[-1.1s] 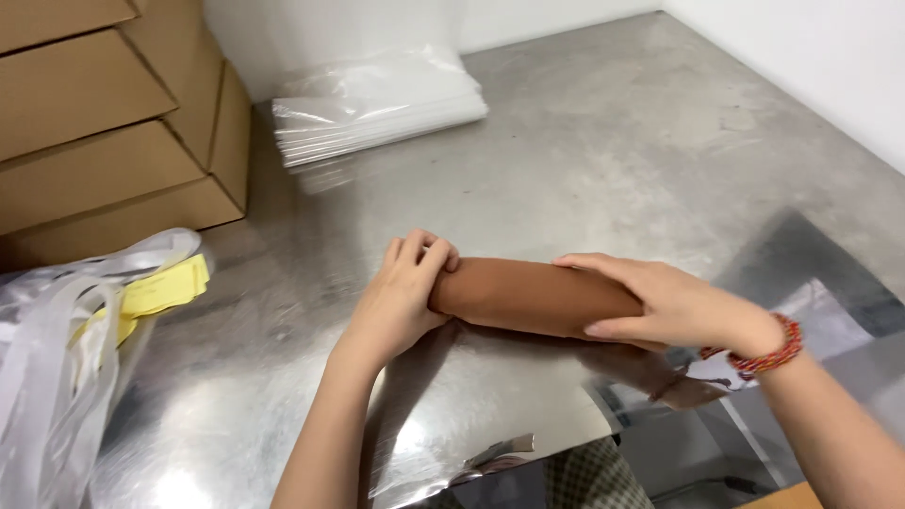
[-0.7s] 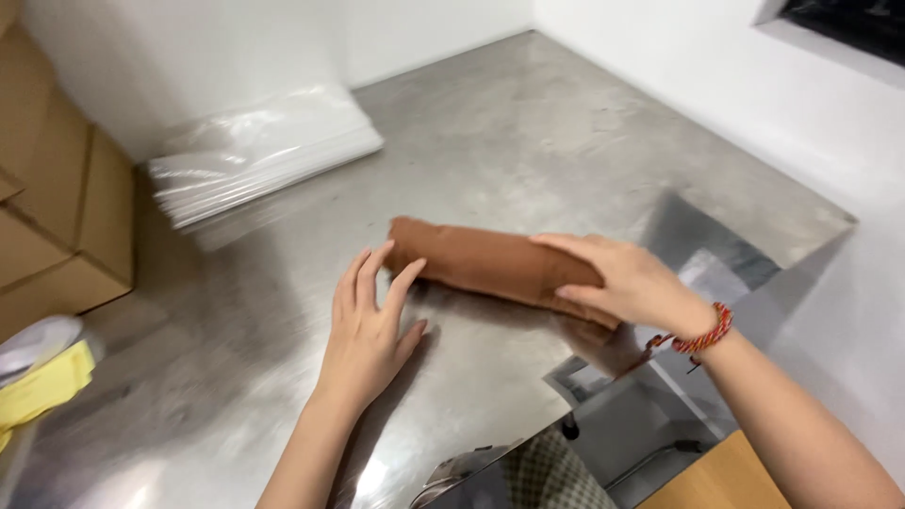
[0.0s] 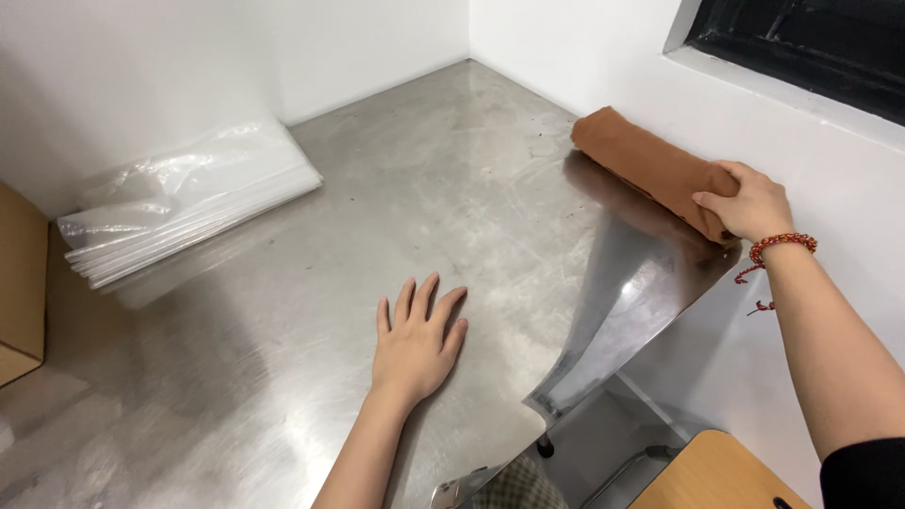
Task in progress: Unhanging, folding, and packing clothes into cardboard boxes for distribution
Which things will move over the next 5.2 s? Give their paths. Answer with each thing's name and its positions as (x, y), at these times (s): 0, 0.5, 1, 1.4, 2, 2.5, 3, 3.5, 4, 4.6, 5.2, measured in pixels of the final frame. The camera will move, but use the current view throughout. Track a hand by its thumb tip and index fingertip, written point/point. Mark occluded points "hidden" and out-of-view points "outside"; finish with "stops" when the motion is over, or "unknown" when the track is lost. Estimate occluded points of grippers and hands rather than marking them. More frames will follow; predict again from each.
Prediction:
rolled brown garment: (653, 170) (682, 156) (680, 172) hidden hidden hidden hidden hidden hidden hidden hidden
left hand: (459, 321)/(462, 294) (468, 317)/(467, 288) (456, 344)/(451, 305) outside unknown
right hand: (697, 194)/(705, 166) (703, 194)/(696, 162) (493, 307)/(477, 279) outside unknown

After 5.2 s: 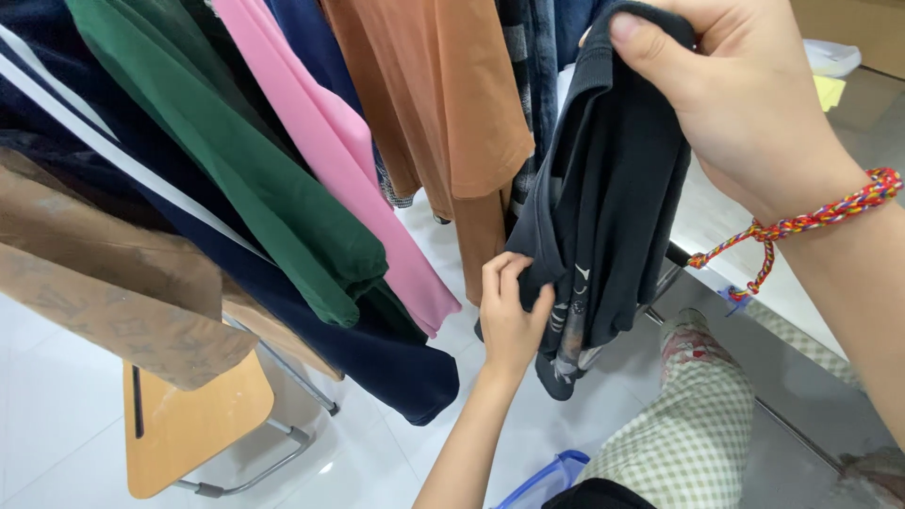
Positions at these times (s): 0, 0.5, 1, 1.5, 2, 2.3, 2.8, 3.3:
black graphic T-shirt: (601, 212) (605, 257) (582, 272) (559, 311) (550, 326) (566, 311) (582, 301) (608, 301)
left hand: (543, 283)/(526, 261) (459, 273)/(462, 258) (421, 254)/(418, 264) (404, 258)/(389, 274) (498, 219)/(498, 228) (556, 219)/(561, 209) (556, 211)/(572, 192) (518, 253)/(544, 256)
right hand: (614, 25)/(620, 56) (693, 70)/(684, 64) (715, 99)/(710, 95) (734, 156)/(724, 161) (613, 216)/(622, 221) (571, 238)/(562, 250) (578, 201)/(578, 157) (602, 153)/(611, 146)

